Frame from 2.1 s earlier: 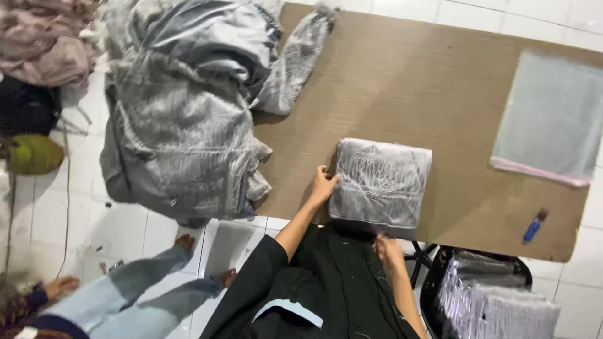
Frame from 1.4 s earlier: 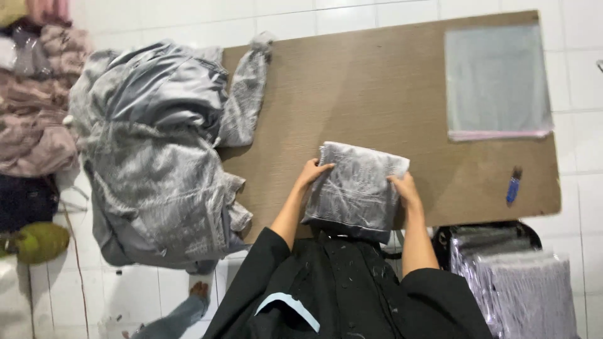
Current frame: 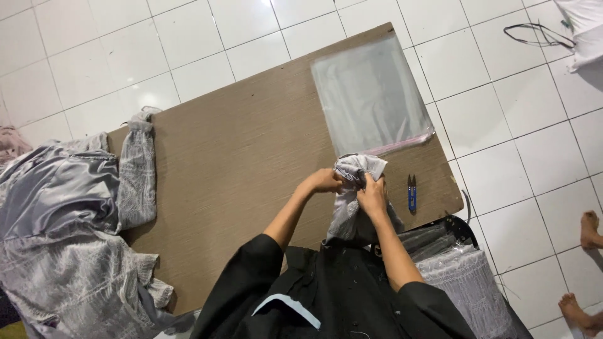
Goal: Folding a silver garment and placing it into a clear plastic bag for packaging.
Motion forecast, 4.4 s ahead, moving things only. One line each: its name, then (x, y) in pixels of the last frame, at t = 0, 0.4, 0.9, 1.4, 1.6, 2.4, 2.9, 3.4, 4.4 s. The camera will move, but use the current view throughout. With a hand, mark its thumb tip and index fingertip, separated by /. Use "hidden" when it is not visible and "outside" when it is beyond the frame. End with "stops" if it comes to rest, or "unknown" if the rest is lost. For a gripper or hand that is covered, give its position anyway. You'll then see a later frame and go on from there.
folded silver garment: (360, 196) (378, 198) (381, 199) (381, 195) (373, 203) (360, 197) (356, 195) (345, 194) (315, 197)
clear plastic bag: (370, 97) (368, 98) (369, 98) (368, 126) (356, 146) (330, 163) (316, 164) (326, 175) (317, 170)
left hand: (346, 186)/(344, 188) (371, 143)/(371, 139) (370, 136)/(366, 134) (368, 159)/(369, 150) (367, 166)/(374, 157) (361, 201)/(358, 182) (314, 197)/(312, 194) (328, 208)/(311, 197) (323, 177)/(308, 161)
right hand: (362, 191)/(366, 176) (383, 201)/(393, 193) (389, 208)/(400, 198) (376, 187)/(379, 171) (366, 195)/(375, 175) (349, 184)/(349, 173) (320, 196)/(323, 185) (367, 171)/(370, 160) (348, 192)/(339, 183)

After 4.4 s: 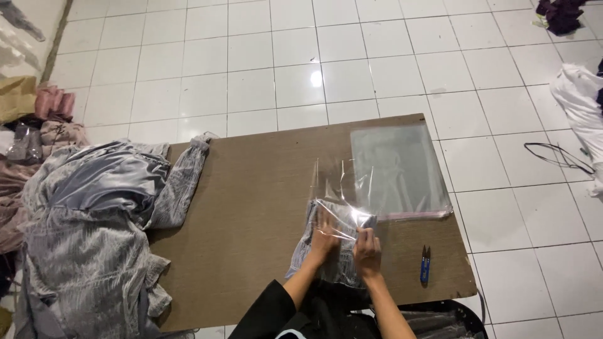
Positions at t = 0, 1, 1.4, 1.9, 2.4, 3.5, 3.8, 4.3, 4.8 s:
folded silver garment: (332, 240) (329, 236) (333, 239) (340, 243) (342, 251) (333, 257) (330, 259) (321, 247) (320, 242)
clear plastic bag: (337, 217) (337, 212) (341, 214) (344, 221) (346, 230) (332, 236) (328, 239) (321, 235) (320, 242)
left hand: (342, 225)/(332, 206) (365, 234)/(370, 218) (376, 236)/(381, 219) (348, 275)/(354, 266) (306, 242)/(305, 229) (310, 253)/(303, 251) (307, 265)/(305, 262) (297, 265)/(292, 263) (301, 281)/(293, 286)
right hand: (363, 242)/(357, 231) (363, 240)/(367, 237) (372, 244)/(374, 240) (373, 260)/(379, 251) (378, 264)/(381, 259) (360, 254)/(369, 257) (357, 261)/(365, 262) (351, 260)/(365, 254) (351, 277)/(356, 284)

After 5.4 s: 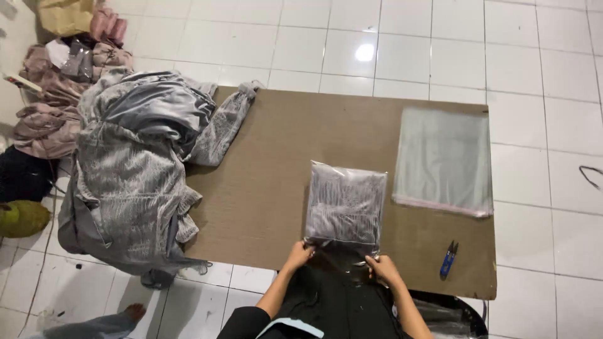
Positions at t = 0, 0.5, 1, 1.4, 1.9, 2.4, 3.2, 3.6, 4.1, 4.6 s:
folded silver garment: (345, 207) (351, 180) (350, 185) (350, 182) (351, 187) (342, 175) (334, 192) (334, 184) (310, 183) (320, 173)
clear plastic bag: (345, 211) (351, 185) (350, 187) (350, 185) (351, 191) (342, 179) (335, 196) (334, 186) (310, 185) (320, 178)
left hand: (316, 246)/(315, 248) (332, 198)/(313, 181) (347, 185)/(337, 168) (343, 155)/(333, 141) (317, 205)/(310, 189) (342, 221)/(333, 194) (311, 226)/(301, 225) (315, 221)/(305, 211) (266, 211)/(280, 220) (303, 213)/(294, 213)
right hand: (365, 257)/(369, 271) (369, 206)/(382, 191) (349, 191)/(357, 173) (359, 158)/(367, 144) (381, 210)/(394, 201) (333, 207)/(332, 189) (370, 219)/(376, 219) (362, 205)/(369, 205) (313, 230)/(315, 217) (360, 209)/(362, 206)

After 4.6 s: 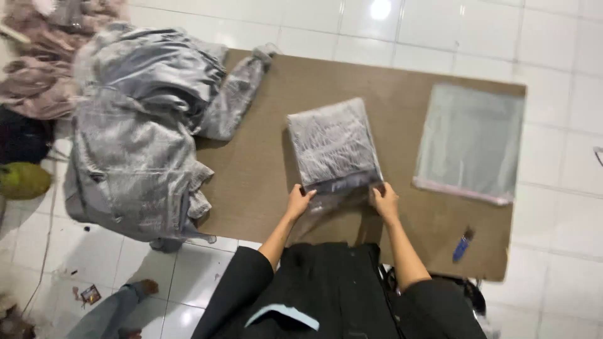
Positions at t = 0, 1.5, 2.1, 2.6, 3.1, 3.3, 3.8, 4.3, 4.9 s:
folded silver garment: (334, 149) (365, 214) (435, 267) outside outside outside outside outside hidden
clear plastic bag: (334, 153) (366, 215) (436, 268) outside outside outside outside outside hidden
left hand: (315, 190)/(305, 188) (347, 194)/(334, 184) (426, 246)/(419, 225) outside/(441, 315) (375, 248)/(370, 243) (372, 247)/(368, 243) (371, 244)/(365, 239) (339, 217)/(336, 219) (150, 153)/(123, 144)
right hand: (375, 188)/(377, 185) (394, 238)/(416, 251) (454, 301)/(471, 318) outside outside outside outside (413, 330)/outside (389, 255)/(418, 266)

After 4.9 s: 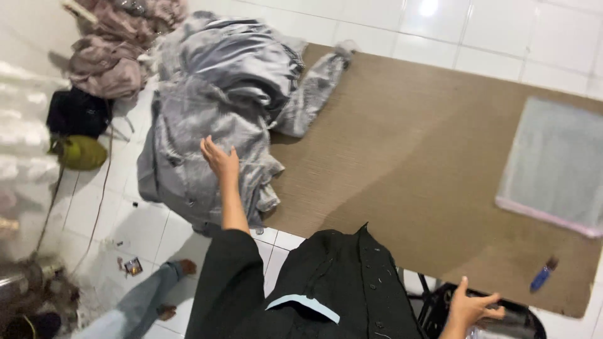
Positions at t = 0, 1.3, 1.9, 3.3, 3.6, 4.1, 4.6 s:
silver long-sleeved dress: (215, 132) (327, 172) (364, 199) (349, 203) (350, 204) (348, 205) (355, 206)
left hand: (231, 147)/(209, 136) (347, 183)/(348, 176) (364, 195)/(362, 196) (242, 190)/(247, 177) (272, 188)/(268, 195) (296, 199)/(292, 210) (281, 150)/(283, 149)
right hand: (465, 278)/(499, 295) (374, 213)/(375, 204) (420, 275)/(430, 274) (397, 229)/(405, 232) (419, 209)/(425, 210) (405, 217)/(407, 218) (487, 248)/(488, 249)

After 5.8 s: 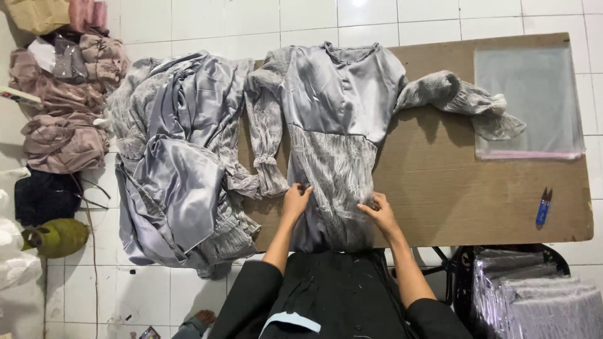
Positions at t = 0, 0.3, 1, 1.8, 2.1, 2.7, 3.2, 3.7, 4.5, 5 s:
silver long-sleeved dress: (334, 141) (334, 144) (333, 163) (373, 153) (372, 153) (362, 163) (362, 183) (361, 183) (365, 180) (363, 186)
left hand: (311, 187)/(302, 186) (306, 178)/(298, 174) (251, 163)/(241, 145) (317, 164)/(309, 155) (321, 162)/(315, 161) (278, 170)/(279, 176) (278, 203)/(275, 204) (293, 201)/(290, 194) (290, 200)/(289, 195) (304, 177)/(295, 172)
right hand: (356, 206)/(363, 197) (364, 196)/(353, 200) (414, 187)/(414, 174) (416, 199)/(414, 198) (402, 207)/(412, 202) (413, 238)/(413, 235) (421, 237)/(430, 234) (395, 119)/(406, 106) (555, 163)/(553, 160) (415, 215)/(421, 211)

